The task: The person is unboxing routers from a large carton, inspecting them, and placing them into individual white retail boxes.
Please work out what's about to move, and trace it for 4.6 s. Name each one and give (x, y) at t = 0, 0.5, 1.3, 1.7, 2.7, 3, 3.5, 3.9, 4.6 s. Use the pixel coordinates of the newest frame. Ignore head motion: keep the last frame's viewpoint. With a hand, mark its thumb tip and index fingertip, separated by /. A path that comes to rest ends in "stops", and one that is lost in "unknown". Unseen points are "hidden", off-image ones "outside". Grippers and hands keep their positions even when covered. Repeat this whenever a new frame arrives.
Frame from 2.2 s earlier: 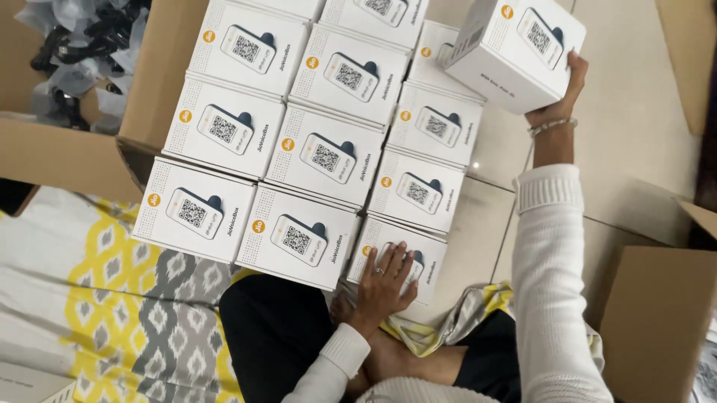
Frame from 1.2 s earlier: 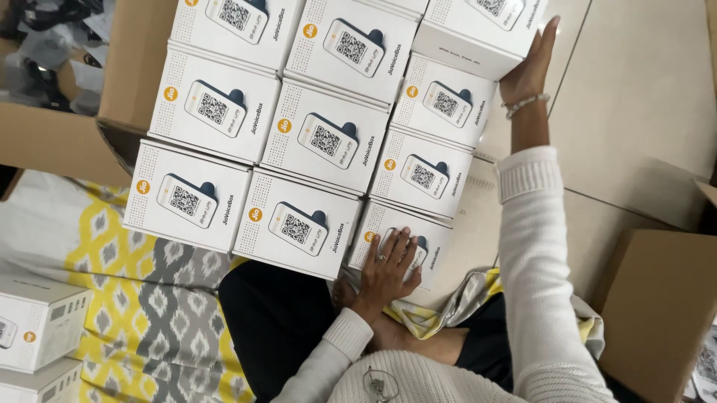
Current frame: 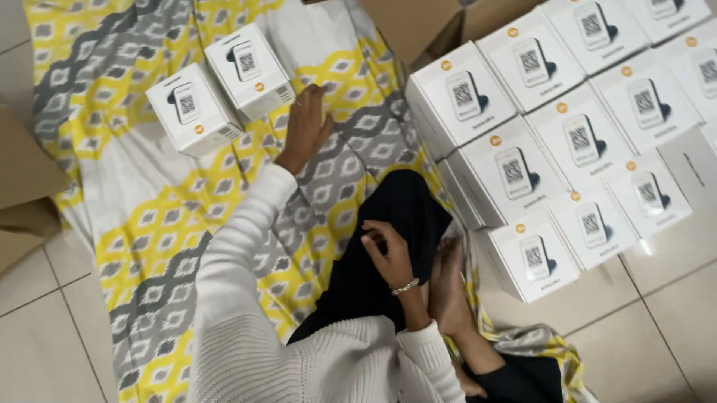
white Jio retail box: (250, 71) (244, 74) (331, 168) (340, 173) (564, 337) (564, 333) (580, 334) (596, 333) (600, 344)
left hand: (330, 115)/(324, 87) (250, 84)/(204, 36) (310, 171)/(305, 160) (314, 183)/(311, 153) (535, 346)/(519, 332) (541, 344)/(526, 327) (539, 337)/(520, 324) (538, 334)/(533, 333) (531, 352)/(554, 337)
right hand: (365, 237)/(367, 223) (358, 225)/(366, 216) (344, 196)/(360, 181) (371, 210)/(382, 191) (513, 370)/(563, 361) (522, 362)/(574, 360) (537, 359)/(598, 366) (551, 375)/(583, 363) outside

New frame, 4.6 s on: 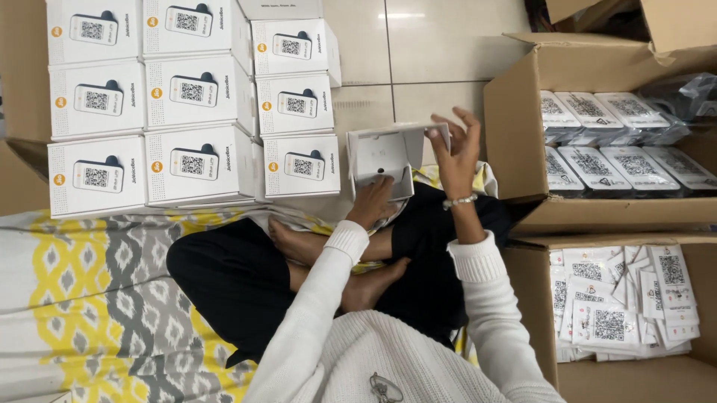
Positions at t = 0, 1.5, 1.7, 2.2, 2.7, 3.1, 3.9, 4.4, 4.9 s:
white Jio retail box: (383, 162) (373, 153) (365, 159) (360, 164) (364, 177) (379, 171) (395, 158) stops
plastic-wrapped QR code device: (678, 103) (678, 103) (678, 103) (678, 98) (677, 92) (588, 114) (415, 244) (397, 240) (378, 256)
left hand: (396, 206)/(391, 180) (416, 194)/(402, 198) (409, 197)/(395, 201) (406, 204)/(392, 206) (406, 213)/(393, 213) (419, 208)/(402, 196) (412, 239)/(410, 203) (397, 247)/(414, 235) (358, 292)/(349, 241)
right hand: (431, 132)/(447, 116) (657, 123)/(678, 123) (663, 115)/(709, 118) (648, 119)/(676, 115) (656, 96)/(691, 90) (580, 150)/(602, 113) (422, 238)/(424, 232) (423, 231)/(408, 210) (405, 248)/(408, 240)

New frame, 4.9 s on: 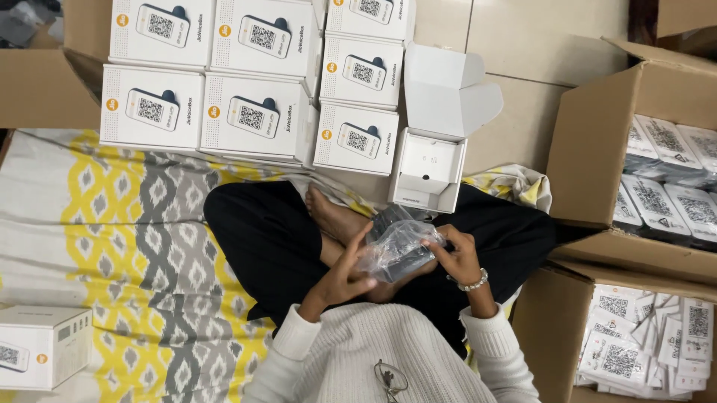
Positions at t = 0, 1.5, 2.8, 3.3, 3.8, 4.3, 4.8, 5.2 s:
plastic-wrapped QR code device: (399, 246) (430, 175) (426, 165) (415, 156) stops
white QR code card packet: hidden hidden hidden (626, 299) (626, 299) (617, 296) (704, 323) (653, 270)
left hand: (374, 279)/(373, 226) (409, 158)/(405, 158) (416, 161)/(419, 138) (492, 217)/(520, 206) (519, 273)/(540, 260) (519, 272)/(539, 259) (518, 272)/(537, 260) (530, 251)/(538, 232)
right hand: (427, 242)/(431, 235) (449, 163)/(459, 158) (446, 160)/(452, 145) (655, 307)/(663, 307) (582, 292)/(630, 305) (578, 321)/(614, 295) (706, 332)/(716, 338) (701, 286)/(715, 292)

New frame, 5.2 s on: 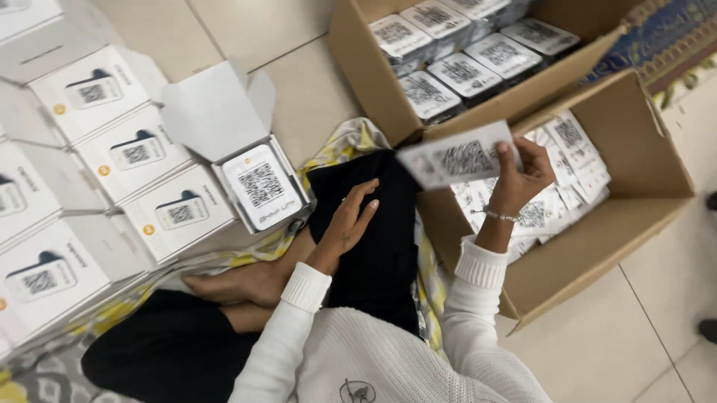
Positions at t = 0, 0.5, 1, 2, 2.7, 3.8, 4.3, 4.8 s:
white Jio retail box: (253, 174) (253, 174) (253, 174) (250, 166) (273, 180) (258, 136) (260, 139) (233, 147)
white QR code card packet: (459, 157) (274, 188) (260, 174) (273, 169) (273, 169) (273, 169) (273, 169) hidden
left hand: (377, 203)/(377, 181) (261, 204)/(252, 193) (273, 206)/(247, 191) (217, 167)/(208, 167) (251, 211)/(226, 196) (237, 170)/(229, 156) (248, 174)/(242, 161) (255, 182)/(227, 174)
right hand: (504, 142)/(516, 140) (270, 156)/(267, 136) (264, 191)/(256, 164) (276, 134)/(287, 128) (299, 170)/(303, 164) (302, 142)/(298, 131) (297, 145)/(289, 130) (204, 136)/(202, 128)

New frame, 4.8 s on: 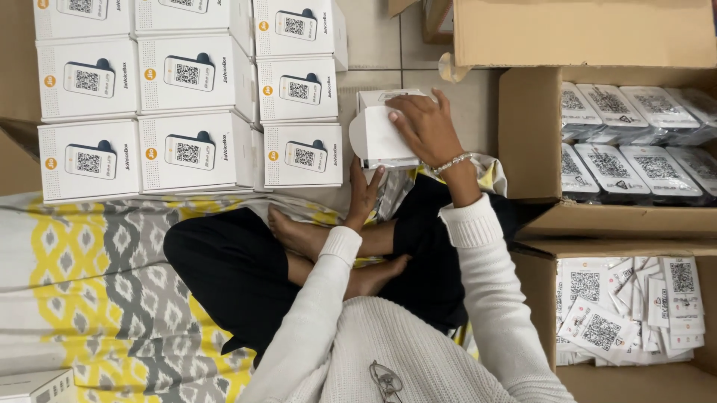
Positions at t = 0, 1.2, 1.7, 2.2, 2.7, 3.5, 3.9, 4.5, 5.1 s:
white Jio retail box: (392, 130) (390, 148) (395, 143) (388, 158) (405, 148) (408, 147) (408, 154) (423, 190) (325, 29)
left hand: (383, 167)/(359, 148) (382, 176)/(367, 159) (380, 209)/(372, 215) (379, 172)/(365, 153) (361, 133)/(362, 111) (383, 172)/(383, 130) (389, 175)/(378, 161) (410, 216)/(381, 189) (347, 205)/(314, 168)
right hand: (396, 114)/(391, 105) (390, 180)/(386, 170) (392, 175)/(394, 161) (413, 170)/(416, 158) (452, 124)/(440, 157) (432, 163)/(440, 133) (432, 169)/(444, 143) (429, 219)/(445, 208) (355, 44)/(364, 39)

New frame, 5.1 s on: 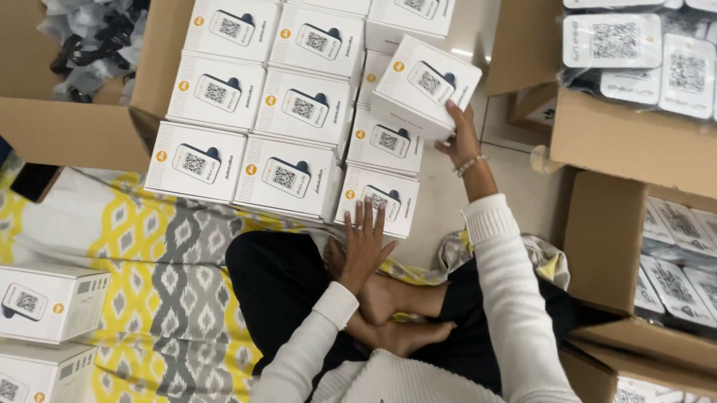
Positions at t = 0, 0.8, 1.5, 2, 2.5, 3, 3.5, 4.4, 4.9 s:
white Jio retail box: (427, 85) (399, 59) stops
white Jio retail box: (50, 302) (50, 302) (50, 302) (48, 308) (179, 283) (195, 290) (419, 172) (454, 192) (445, 206)
left hand: (399, 246)/(379, 204) (381, 233)/(370, 200) (167, 283)/(153, 276) (62, 311)/outside (170, 308)/(137, 286) (182, 316)/(167, 308) (384, 224)/(368, 185) (434, 213)/(428, 211) (419, 231)/(412, 227)
right hand: (452, 105)/(456, 100) (464, 93)/(441, 95) (257, 329)/(247, 311) (244, 335)/(245, 316) (223, 303)/(236, 262) (228, 296)/(224, 256) (448, 203)/(475, 170) (485, 199)/(486, 177) (470, 229)/(464, 207)

